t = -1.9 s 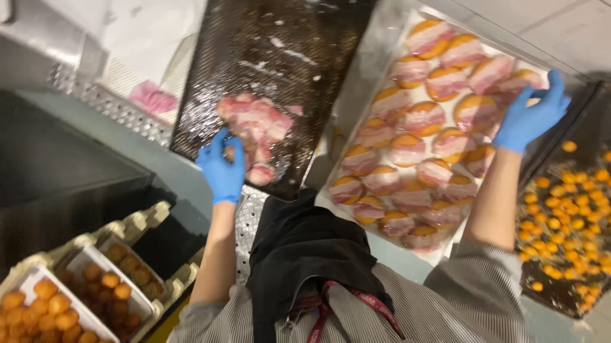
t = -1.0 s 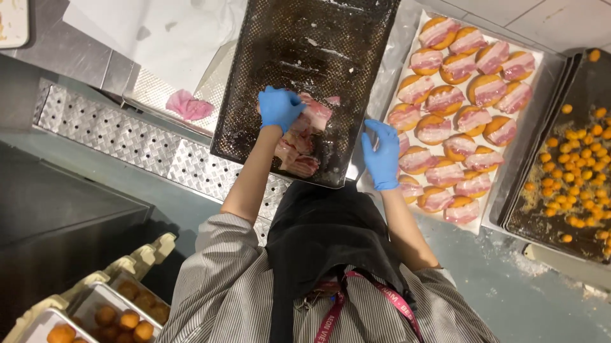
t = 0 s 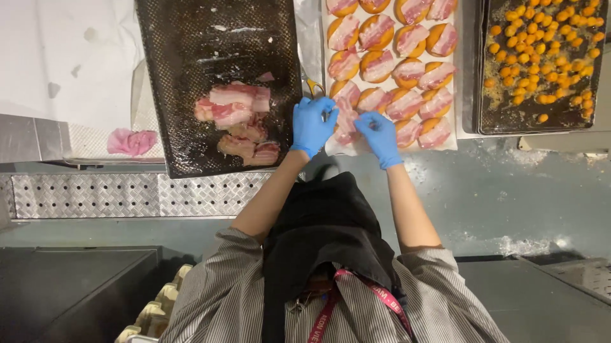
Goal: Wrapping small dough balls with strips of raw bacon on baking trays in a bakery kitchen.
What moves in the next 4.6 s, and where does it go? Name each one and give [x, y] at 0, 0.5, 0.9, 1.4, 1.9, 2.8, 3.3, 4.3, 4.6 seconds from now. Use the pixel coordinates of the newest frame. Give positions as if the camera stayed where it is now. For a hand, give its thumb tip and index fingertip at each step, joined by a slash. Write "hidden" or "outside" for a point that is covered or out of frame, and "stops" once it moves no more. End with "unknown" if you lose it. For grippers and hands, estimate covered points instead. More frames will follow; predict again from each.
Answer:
raw bacon strip: [345, 116] [345, 122] [348, 132] stops
left hand: [337, 108]/[333, 106] [325, 113]/[324, 111] [242, 133]/[238, 135] [246, 138]/[242, 139] [237, 128]/[235, 126] [383, 127]/[378, 119] [283, 126]/[278, 122] [251, 153]/[249, 155] [248, 148]/[245, 152]
right hand: [355, 123]/[357, 119] [350, 127]/[356, 110] [349, 124]/[354, 108] [309, 119]/[310, 108] [259, 136]/[255, 111] [402, 144]/[404, 147] [399, 146]/[403, 149] [387, 143]/[389, 146] [386, 136]/[391, 138]

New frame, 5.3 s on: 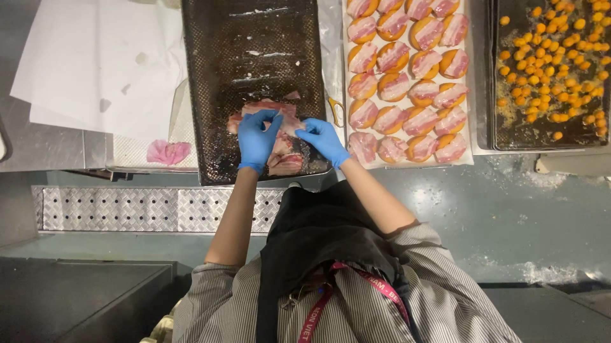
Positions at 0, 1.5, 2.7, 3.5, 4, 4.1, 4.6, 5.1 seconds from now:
raw bacon strip: [289, 124] [415, 135] stops
raw bacon strip: hidden [254, 109] [265, 107] [275, 112] [355, 86] [357, 86] [354, 102] [355, 97]
raw bacon strip: hidden hidden hidden hidden hidden hidden [247, 112] [280, 102]
left hand: [280, 118]/[275, 114] [266, 124]/[257, 118] [260, 94]/[256, 102] [238, 108]/[240, 107] [228, 129]/[227, 132] [228, 129]/[227, 132] [232, 113]/[229, 112] [274, 100]/[273, 93]
right hand: [297, 134]/[298, 131] [329, 124]/[330, 118] [295, 111]/[296, 104] [304, 105]/[306, 104] [357, 79]/[361, 77] [361, 77]/[364, 76] [365, 109]/[375, 104] [299, 101]/[290, 101]

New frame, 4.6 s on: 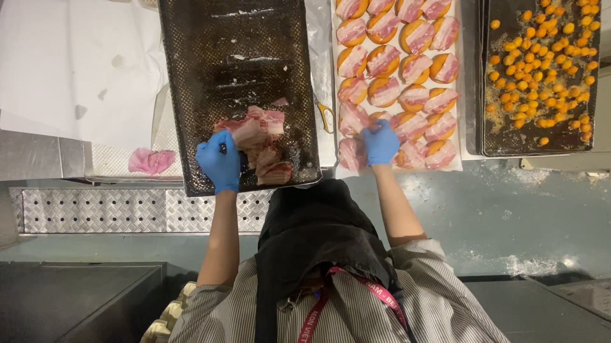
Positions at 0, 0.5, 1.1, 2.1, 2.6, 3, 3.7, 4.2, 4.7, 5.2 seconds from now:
raw bacon strip: [244, 131] [280, 124] [376, 116] [386, 123] stops
raw bacon strip: hidden hidden hidden hidden hidden [263, 121] [253, 125] [341, 120] [428, 124] [414, 128]
left hand: [229, 134]/[226, 132] [274, 126]/[274, 119] [304, 132]/[301, 124] [250, 134]/[243, 127] [256, 124]/[251, 127] [260, 125]/[259, 128] [232, 116]/[230, 115] [325, 113]/[324, 103] [323, 127]/[320, 118] [257, 136]/[251, 130]
right hand: [366, 128]/[376, 123] [299, 123]/[290, 122] [379, 106]/[383, 105] [389, 132]/[402, 130] [349, 129]/[355, 125] [306, 129]/[310, 124] [267, 128]/[271, 111] [351, 130]/[352, 126] [439, 120]/[440, 121] [429, 124]/[448, 120]

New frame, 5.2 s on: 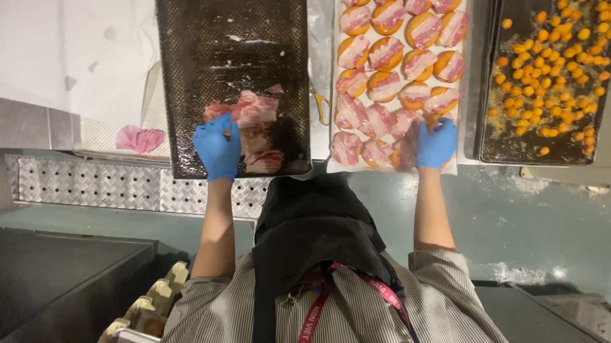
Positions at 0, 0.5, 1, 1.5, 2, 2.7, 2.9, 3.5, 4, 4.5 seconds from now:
raw bacon strip: hidden [247, 106] [240, 111] [324, 123] [417, 162] [444, 166] [432, 155] stops
left hand: [234, 123]/[228, 116] [244, 115]/[237, 111] [223, 112]/[220, 109] [310, 110]/[310, 106] [416, 145]/[414, 144] [249, 117]/[244, 114] [265, 119]/[264, 121] [233, 116]/[224, 121] [233, 116]/[234, 120] [237, 125]/[233, 123]
right hand: [419, 123]/[438, 120] [319, 117]/[324, 107] [277, 121]/[278, 105] [331, 134]/[337, 126] [432, 169]/[436, 169] [424, 147]/[432, 145] [368, 129]/[374, 125] [317, 125]/[319, 119] [300, 125]/[301, 119] [294, 126]/[296, 120]

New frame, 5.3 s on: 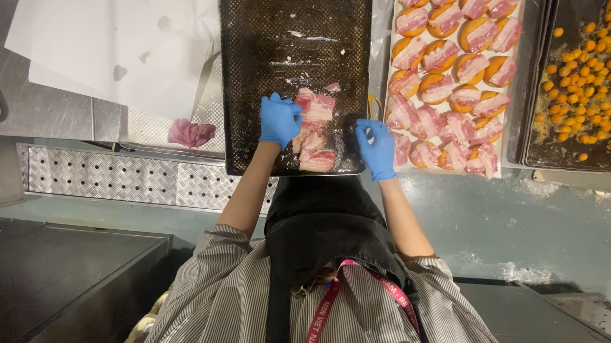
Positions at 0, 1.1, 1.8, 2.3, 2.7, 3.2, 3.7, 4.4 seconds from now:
raw bacon strip: [307, 111] [292, 110] [280, 107] [278, 109] [289, 111] [300, 114] [401, 102] [428, 86]
left hand: [298, 117]/[297, 117] [274, 112]/[269, 113] [261, 112]/[262, 110] [277, 116]/[264, 112] [277, 108]/[268, 111] [298, 110]/[293, 114] [299, 113]/[293, 111] [301, 127]/[296, 127]
right hand: [359, 130]/[360, 123] [340, 130]/[341, 122] [275, 115]/[283, 106] [284, 118]/[288, 108] [299, 121]/[304, 108] [292, 126]/[297, 103] [408, 96]/[412, 89] [438, 94]/[447, 91]

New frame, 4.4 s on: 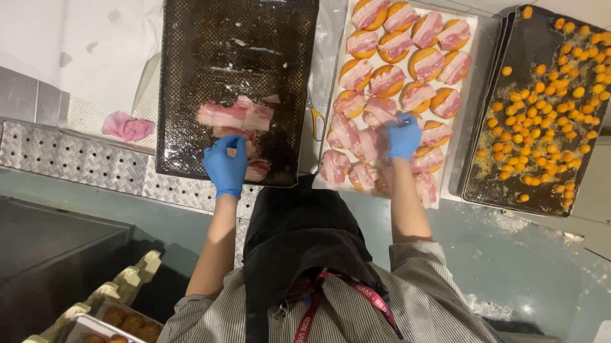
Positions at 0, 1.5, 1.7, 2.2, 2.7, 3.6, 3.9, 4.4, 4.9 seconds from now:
raw bacon strip: [224, 115] [220, 124] [217, 126] [215, 124] [218, 125] [216, 128] [231, 129] [361, 106] [360, 108]
left hand: [242, 140]/[238, 139] [241, 124]/[240, 130] [242, 123]/[242, 124] [221, 130]/[215, 127] [219, 122]/[216, 115] [233, 125]/[229, 124] [239, 120]/[236, 120] [231, 126]/[227, 128] [222, 132]/[218, 134]
right hand: [392, 121]/[401, 119] [259, 128]/[264, 126] [251, 126]/[259, 126] [255, 124]/[258, 121] [251, 129]/[253, 124] [225, 142]/[231, 125] [252, 128]/[257, 122] [376, 101]/[382, 103] [370, 118]/[380, 117]

